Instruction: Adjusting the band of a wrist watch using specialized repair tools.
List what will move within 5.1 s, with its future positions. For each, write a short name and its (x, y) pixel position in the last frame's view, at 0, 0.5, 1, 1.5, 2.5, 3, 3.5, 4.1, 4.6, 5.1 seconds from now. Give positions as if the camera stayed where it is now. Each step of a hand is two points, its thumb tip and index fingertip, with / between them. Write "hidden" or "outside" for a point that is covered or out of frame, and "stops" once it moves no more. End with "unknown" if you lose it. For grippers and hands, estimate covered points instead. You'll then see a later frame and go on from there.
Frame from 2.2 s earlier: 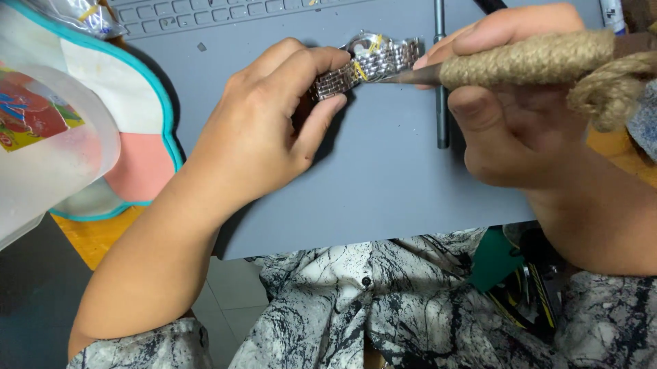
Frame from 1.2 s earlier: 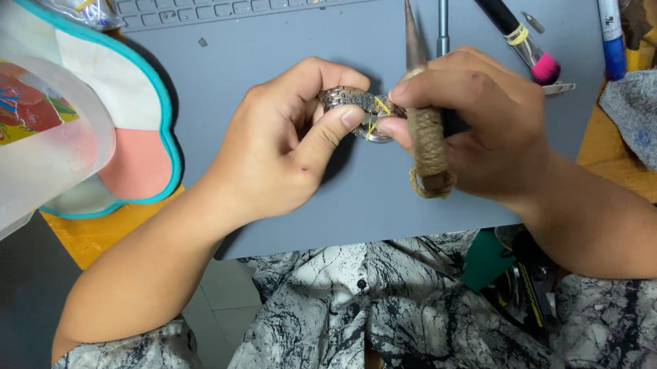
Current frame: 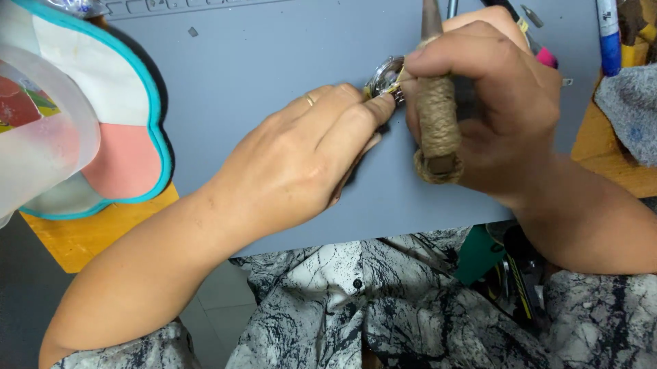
silver metal wrist watch: (384, 82) (394, 97) (402, 110) (393, 91) (392, 94) (382, 87) (385, 88) (378, 107) (387, 98) (399, 99)
awl with twine-wrapped handle: (436, 103) (459, 82) (454, 97) (447, 97) (432, 80) (435, 78) (448, 93) (460, 58) (508, 52) (542, 17)
yellow rubber band: (395, 82) (406, 90) (406, 94) (403, 83) (403, 75) (398, 61) (398, 78) (386, 95) (397, 85) (404, 93)
left hand: (378, 134)/(390, 100) (382, 155)/(405, 133) (386, 163)/(416, 145) (358, 135)/(385, 98) (359, 137)/(385, 68) (361, 122)/(383, 79) (361, 113)/(373, 74) (381, 120)/(369, 112) (377, 114)/(362, 112) (387, 131)/(376, 128)
right hand: (400, 82)/(417, 60) (428, 55)/(453, 29) (415, 109)/(450, 59) (415, 109)/(437, 63) (414, 77)/(423, 38) (417, 83)/(430, 38) (416, 83)/(452, 47) (420, 81)/(440, 20) (456, 84)/(491, 12) (483, 60)/outside

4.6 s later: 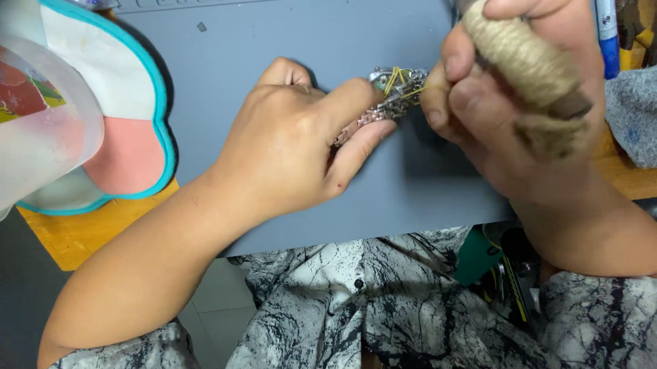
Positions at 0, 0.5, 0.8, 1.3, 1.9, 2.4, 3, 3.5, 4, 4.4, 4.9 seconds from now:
silver metal wrist watch: (392, 97) (403, 99) (412, 100) (420, 124) (398, 130) (425, 134) (424, 119) (418, 106) (415, 84) (424, 115) (420, 134)
awl with twine-wrapped handle: (513, 53) (546, 20) (573, 12) (536, 15) (522, 20) (499, 29) (550, 20) (573, 17) (653, 33) (647, 29) (584, 19)
yellow rubber band: (402, 85) (408, 93) (417, 94) (426, 113) (399, 121) (430, 109) (432, 95) (436, 86) (439, 62) (432, 94) (423, 110)
left hand: (381, 114)/(367, 112) (392, 130)/(380, 127) (367, 152)/(387, 130) (399, 180)/(397, 164) (356, 166)/(415, 133) (394, 157)/(427, 136) (392, 140)/(425, 126) (383, 126)/(420, 105) (385, 105)/(413, 84) (392, 140)/(426, 124) (371, 161)/(425, 142)
right hand: (460, 85)/(498, 14) (487, 62)/(510, 1) (508, 40)/outside (488, 54)/outside (492, 76)/(480, 15) (456, 66)/(452, 23) (524, 34)/(499, 6) (553, 23)/outside (584, 9)/outside (576, 8)/outside (580, 31)/outside

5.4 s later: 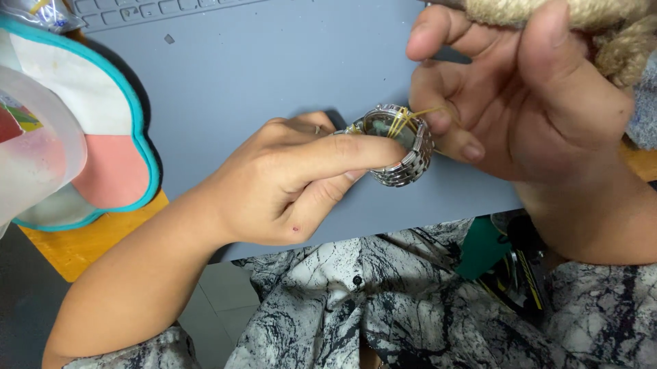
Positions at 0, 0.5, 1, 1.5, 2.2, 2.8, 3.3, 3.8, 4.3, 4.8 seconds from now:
silver metal wrist watch: (397, 144) (391, 129) (404, 130) (411, 167) (383, 114) (360, 91) (368, 88) (393, 93) (391, 164) (375, 129)
awl with twine-wrapped handle: (534, 12) (524, 22) (599, 14) (496, 16) (644, 25) (458, 140) (482, 126) (554, 166) (500, 83) (471, 54)
yellow rubber band: (404, 119) (400, 108) (409, 110) (417, 153) (387, 101) (353, 77) (369, 75) (397, 74) (387, 186) (379, 133)
left hand: (365, 170)/(393, 163) (355, 145)/(396, 138) (373, 156)/(411, 136) (366, 191)/(416, 191) (363, 147)/(388, 143) (351, 137)/(347, 130) (340, 122)/(344, 110) (369, 144)/(375, 128) (355, 131)/(369, 147) (345, 146)/(358, 112)
right hand: (547, 14)/outside (538, 36)/(447, 14) outside (516, 16)/(447, 51) outside (404, 160)/(408, 99) (425, 136)/(435, 73) (527, 124)/(459, 124) (464, 110)/(458, 42) (423, 59)/(430, 12)

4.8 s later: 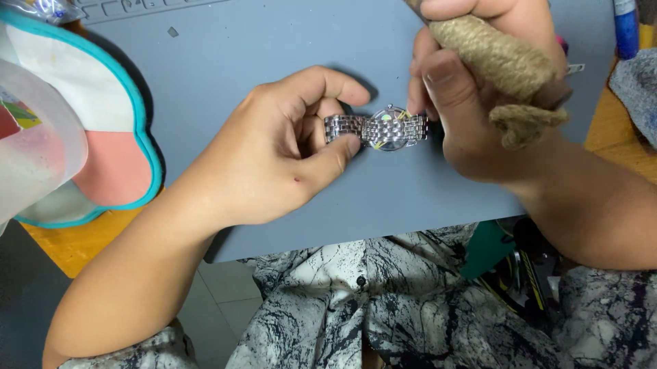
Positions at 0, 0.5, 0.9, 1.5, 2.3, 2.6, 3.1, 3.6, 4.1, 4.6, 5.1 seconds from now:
silver metal wrist watch: (382, 129) (364, 137) (383, 158) (374, 157) (367, 166) (358, 176) (358, 181) stops
awl with twine-wrapped handle: (485, 53) (460, 118) (494, 142) (474, 159) (479, 155) (493, 209) (477, 223) (476, 230) (474, 235) (472, 233) (488, 222)
yellow rubber band: (386, 133) (368, 160) (392, 182) (379, 180) (366, 176) (352, 192) stops
left hand: (351, 146)/(366, 111) (345, 116)/(362, 89) (352, 145)/(372, 105) (352, 150)/(369, 120) (363, 144)/(366, 124) (350, 139)/(358, 130) (351, 144)/(359, 139) stops
right hand: (434, 58)/(442, 9) (385, 152)/(419, 93) (443, 156)/(466, 103) (436, 143)/(429, 82) (407, 180)/(455, 115) (454, 259)/(467, 168) (454, 273)/(431, 204) (443, 271)/(424, 208) (432, 271)/(421, 205) (427, 264)/(422, 205) (457, 268)/(437, 199)

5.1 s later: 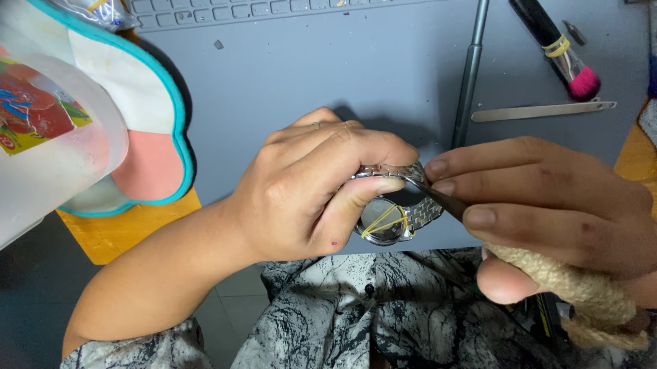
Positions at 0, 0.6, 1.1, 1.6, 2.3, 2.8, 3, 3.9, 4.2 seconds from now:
silver metal wrist watch: (393, 207) (389, 203) (393, 202) (391, 200) (391, 199) (389, 196) (389, 197) (393, 180) (385, 173)
awl with twine-wrapped handle: (529, 261) (509, 263) (531, 263) (517, 258) (513, 263) (511, 265) (511, 266) (509, 193) (492, 174)
yellow rubber band: (386, 220) (383, 216) (385, 217) (384, 213) (385, 213) (384, 211) (383, 212) (383, 190) (378, 186)
left hand: (389, 170)/(400, 164) (389, 167)/(399, 161) (392, 171)/(403, 156) (391, 168)/(401, 158) (387, 165)/(399, 153) (383, 164)/(394, 151) (383, 164)/(394, 151) (396, 142)/(406, 130) (385, 145)/(393, 139)
right hand: (487, 303)/(474, 231) (464, 295)/(458, 230) (486, 301)/(474, 232) (470, 295)/(459, 227) (458, 291)/(460, 224) (459, 296)/(459, 223) (457, 295)/(458, 221) (424, 193)/(434, 153) (406, 174)/(419, 159)

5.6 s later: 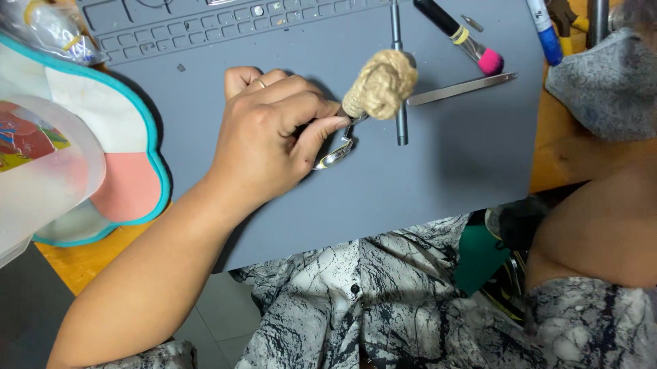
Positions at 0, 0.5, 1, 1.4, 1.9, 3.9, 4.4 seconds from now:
silver metal wrist watch: (339, 147) (330, 155) (331, 160) stops
awl with twine-wrapped handle: (375, 89) (368, 101) (374, 110) (381, 102) (385, 112) (359, 97) (357, 106)
blue hexagonal metal tool: hidden hidden hidden outside (471, 71) outside (494, 27)
left hand: (346, 117)/(335, 121) (337, 127)/(325, 132) (337, 130)/(326, 137) (341, 126)/(330, 136) (343, 127)/(334, 134) (351, 132)/(356, 98) (348, 135)/(361, 97)

